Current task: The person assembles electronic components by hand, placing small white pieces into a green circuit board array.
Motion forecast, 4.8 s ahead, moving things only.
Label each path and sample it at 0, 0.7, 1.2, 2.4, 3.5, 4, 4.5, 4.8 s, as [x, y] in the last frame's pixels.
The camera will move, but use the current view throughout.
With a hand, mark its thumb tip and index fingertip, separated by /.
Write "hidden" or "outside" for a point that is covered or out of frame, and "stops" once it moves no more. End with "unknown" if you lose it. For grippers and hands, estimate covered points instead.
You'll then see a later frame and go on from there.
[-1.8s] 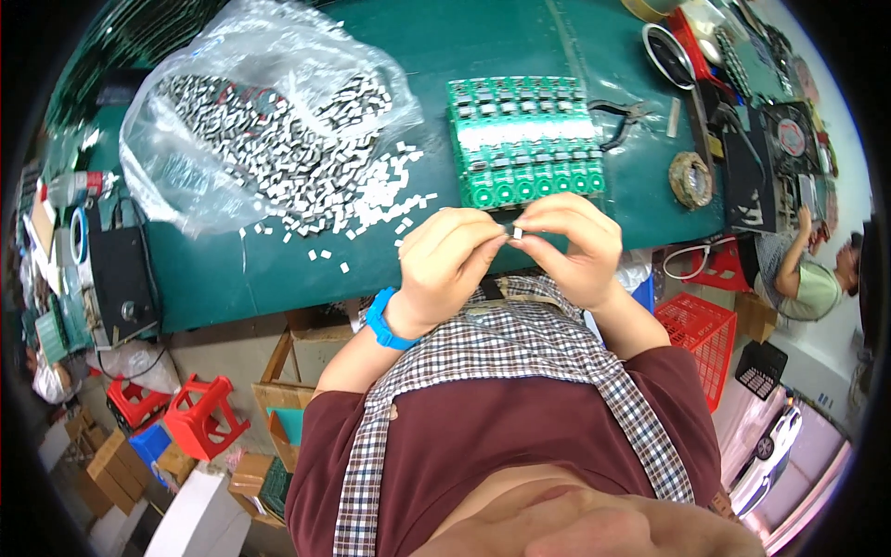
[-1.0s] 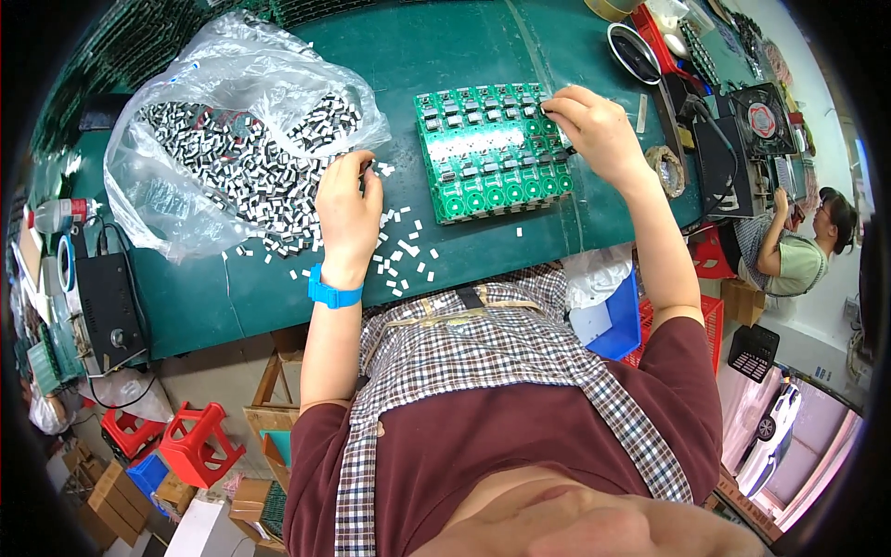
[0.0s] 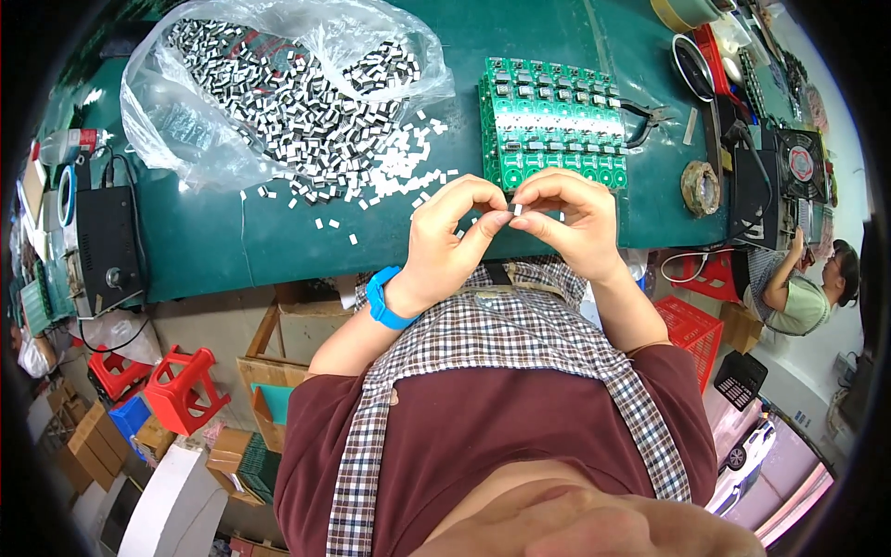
small black-and-white foam pad: [515, 209] [514, 219] [527, 157] hidden hidden hidden hidden hidden
small black-and-white foam pad: hidden hidden hidden [505, 207] [516, 218] [541, 156] [538, 155] hidden
small black-and-white foam pad: hidden hidden hidden hidden hidden hidden [418, 159] [467, 182]
left hand: [504, 214]/[498, 208] [501, 227]/[500, 215] [375, 178]/[372, 155] [493, 211]/[489, 196] [502, 222]/[496, 213] [389, 164]/[382, 149] [411, 170]/[411, 152] [462, 194]/[457, 163]
right hand: [513, 221]/[518, 200] [518, 225]/[523, 211] [541, 163]/[538, 152] [510, 220]/[510, 195] [519, 225]/[524, 210] [552, 165]/[551, 152] [552, 163]/[548, 152] [541, 186]/[537, 162]

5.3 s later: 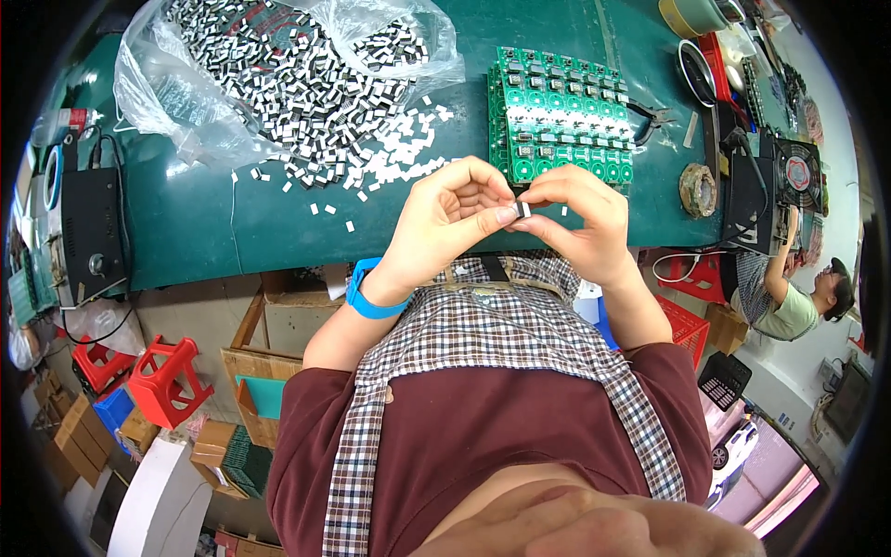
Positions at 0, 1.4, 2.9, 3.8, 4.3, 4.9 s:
small black-and-white foam pad: hidden hidden [513, 207] [531, 215] [536, 223] [585, 151]
left hand: [508, 213]/[508, 189] [515, 215]/[512, 206] [505, 210]/[508, 189] [516, 216]/[511, 209] [519, 222]/[518, 210] [387, 176]/[378, 158]
right hand: [518, 224]/[525, 197] [532, 219]/[541, 205] [521, 225]/[526, 202] [524, 223]/[533, 204] [528, 227]/[540, 211] [589, 159]/[593, 146]

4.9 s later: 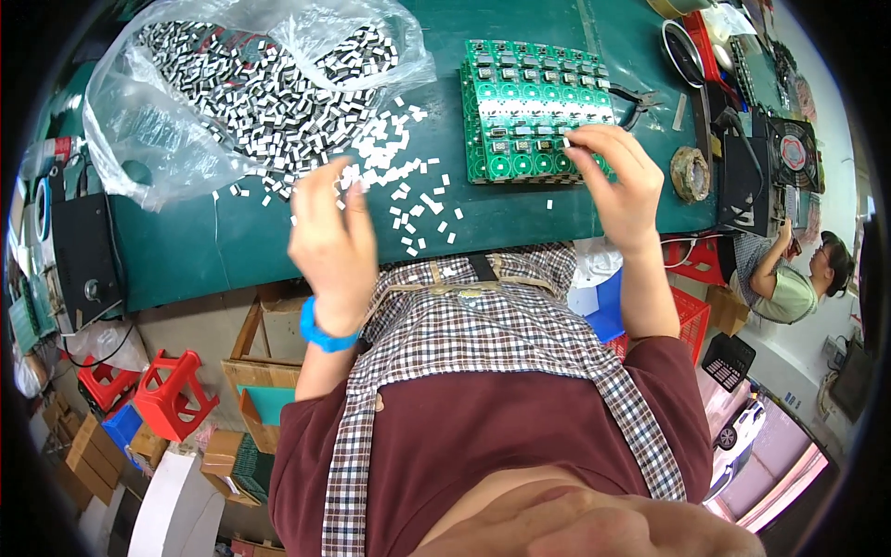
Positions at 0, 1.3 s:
left hand: [362, 184]/[351, 167] [469, 199]/[476, 184]
right hand: [572, 150]/[575, 136] [481, 209]/[483, 172]

